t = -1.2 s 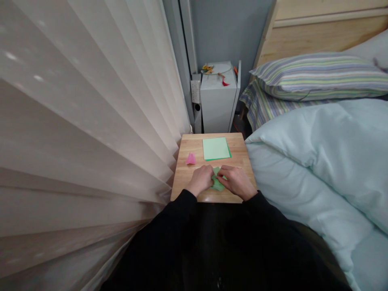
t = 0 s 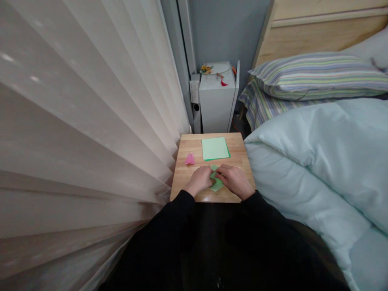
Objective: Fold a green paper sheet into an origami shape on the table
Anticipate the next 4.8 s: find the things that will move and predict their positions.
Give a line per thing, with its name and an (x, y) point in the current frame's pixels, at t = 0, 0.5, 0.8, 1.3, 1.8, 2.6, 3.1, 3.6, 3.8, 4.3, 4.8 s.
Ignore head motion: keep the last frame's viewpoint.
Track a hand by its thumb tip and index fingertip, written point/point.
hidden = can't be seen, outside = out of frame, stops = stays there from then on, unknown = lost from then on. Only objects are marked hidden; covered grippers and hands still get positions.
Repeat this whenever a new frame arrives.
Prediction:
light green folded origami paper: (215, 179) (221, 164) (217, 162) (218, 163) (215, 167) (217, 171) (217, 175) stops
left hand: (212, 179)/(213, 179) (215, 163)/(213, 155) (216, 164)/(213, 163) (217, 164)/(210, 167) (217, 162)/(213, 167) (206, 166)/(210, 167) (222, 191)/(218, 176) (218, 181)/(218, 179) (217, 180)/(217, 177) (216, 187)/(216, 175) (216, 195)/(213, 180)
right hand: (217, 175)/(217, 176) (226, 161)/(228, 164) (227, 158)/(228, 159) (225, 160)/(229, 163) (221, 163)/(226, 167) (225, 168)/(226, 171) (224, 178)/(221, 175) (223, 186)/(219, 177) (224, 184)/(221, 175) (220, 187)/(215, 178) (226, 185)/(220, 175)

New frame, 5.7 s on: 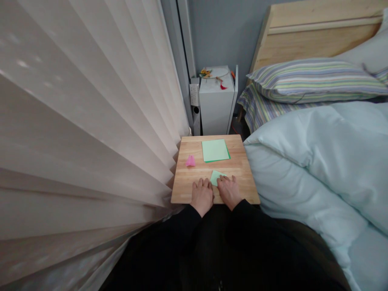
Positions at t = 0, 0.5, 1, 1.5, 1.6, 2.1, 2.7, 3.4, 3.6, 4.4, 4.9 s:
left hand: (211, 193)/(212, 185) (212, 190)/(209, 185) (208, 176)/(211, 171) (210, 176)/(213, 177) (211, 176)/(213, 177) (210, 175)/(214, 175) (210, 175)/(215, 174) (210, 174)/(214, 174) (209, 173)/(213, 174) (205, 176)/(212, 177) (210, 175)/(214, 174)
right hand: (222, 184)/(218, 184) (222, 183)/(220, 186) (215, 178)/(215, 181) (217, 175)/(214, 176) (216, 175)/(214, 176) (215, 175)/(212, 176) (216, 175)/(212, 175) (215, 174)/(213, 174) (215, 174)/(213, 172) (214, 176)/(213, 173) (217, 174)/(216, 174)

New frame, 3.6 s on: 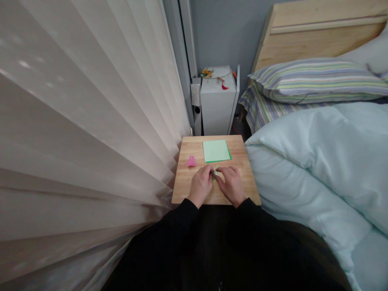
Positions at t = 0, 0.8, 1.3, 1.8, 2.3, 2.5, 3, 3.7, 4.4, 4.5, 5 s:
light green folded origami paper: (215, 174) (215, 174) (215, 175) (218, 181) (218, 181) (219, 182) (218, 183) (224, 176) stops
left hand: (210, 174)/(214, 175) (206, 177)/(213, 177) (211, 175)/(215, 174) (215, 177)/(216, 176) (216, 175)/(217, 172) (216, 174)/(218, 175) (215, 172)/(216, 173) (213, 173)/(214, 175) (219, 171)/(217, 170) stops
right hand: (216, 174)/(214, 172) (215, 176)/(214, 173) (218, 175)/(217, 175) (218, 173)/(219, 173) (220, 173)/(221, 173) (219, 172)/(221, 172) (218, 173)/(221, 172) (221, 168)/(225, 165) (224, 164)/(228, 164) stops

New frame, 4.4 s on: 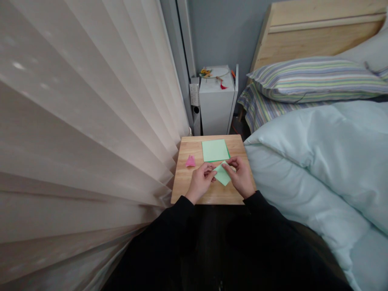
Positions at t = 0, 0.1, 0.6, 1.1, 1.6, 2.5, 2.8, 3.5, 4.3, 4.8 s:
light green folded origami paper: (222, 174) (223, 174) (222, 174) (222, 174) (215, 177) (215, 183) (214, 184) (218, 173) (222, 183) (220, 179)
left hand: (218, 171)/(216, 170) (218, 171)/(216, 170) (217, 169)/(217, 171) (216, 169)/(216, 171) (210, 168)/(212, 167) (215, 170)/(216, 170) (217, 169)/(216, 170) (215, 170)/(211, 171) (219, 204)/(222, 189) (221, 194)/(222, 183)
right hand: (222, 164)/(227, 164) (224, 163)/(228, 164) (224, 163)/(227, 166) (224, 163)/(228, 165) (220, 170)/(220, 168) (215, 175)/(216, 178) (214, 177)/(215, 180) (222, 173)/(223, 166) (226, 180)/(223, 173) (223, 178)/(225, 178)

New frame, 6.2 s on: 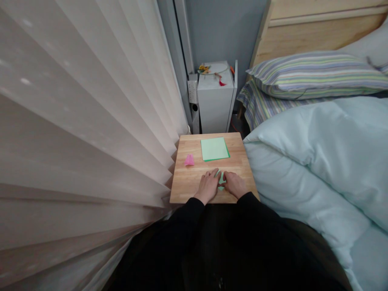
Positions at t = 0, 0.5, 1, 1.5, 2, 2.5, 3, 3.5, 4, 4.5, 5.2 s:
light green folded origami paper: (221, 180) (220, 174) (223, 177) (218, 179) (220, 165) (219, 170) (218, 171) (221, 175) stops
left hand: (217, 182)/(222, 173) (221, 188)/(225, 178) (222, 186)/(224, 175) (216, 179)/(213, 177) (214, 168)/(214, 168) (217, 166)/(217, 163) (216, 165)/(217, 164) (218, 166)/(221, 164) (220, 166)/(221, 165) (221, 167)/(222, 166) (221, 166)/(218, 165)
right hand: (222, 184)/(224, 180) (225, 179)/(224, 181) (223, 178)/(223, 180) (222, 185)/(223, 182) (227, 160)/(227, 162) (223, 164)/(223, 167) (223, 164)/(221, 164) (222, 164)/(223, 165) (221, 164)/(224, 166) (220, 165)/(223, 166) (225, 160)/(225, 168)

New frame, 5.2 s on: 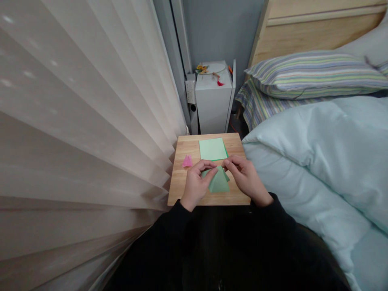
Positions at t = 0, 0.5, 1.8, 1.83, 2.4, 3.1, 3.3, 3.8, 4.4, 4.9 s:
light green folded origami paper: (219, 180) (218, 179) (219, 182) (219, 182) (218, 183) (212, 166) (213, 161) (210, 165) (217, 180) (212, 175)
left hand: (219, 168)/(216, 168) (218, 167)/(217, 167) (218, 169)/(218, 171) (218, 169)/(218, 171) (219, 169)/(220, 172) (216, 166)/(208, 159) (217, 166)/(211, 161) (208, 160)/(207, 162) (211, 189)/(217, 180) (212, 189)/(213, 177)
right hand: (223, 162)/(223, 171) (221, 166)/(220, 171) (220, 169)/(221, 174) (220, 169)/(221, 174) (216, 172)/(218, 177) (218, 169)/(221, 171) (216, 168)/(221, 173) (213, 173)/(217, 177) (221, 183)/(224, 187) (217, 188)/(212, 178)

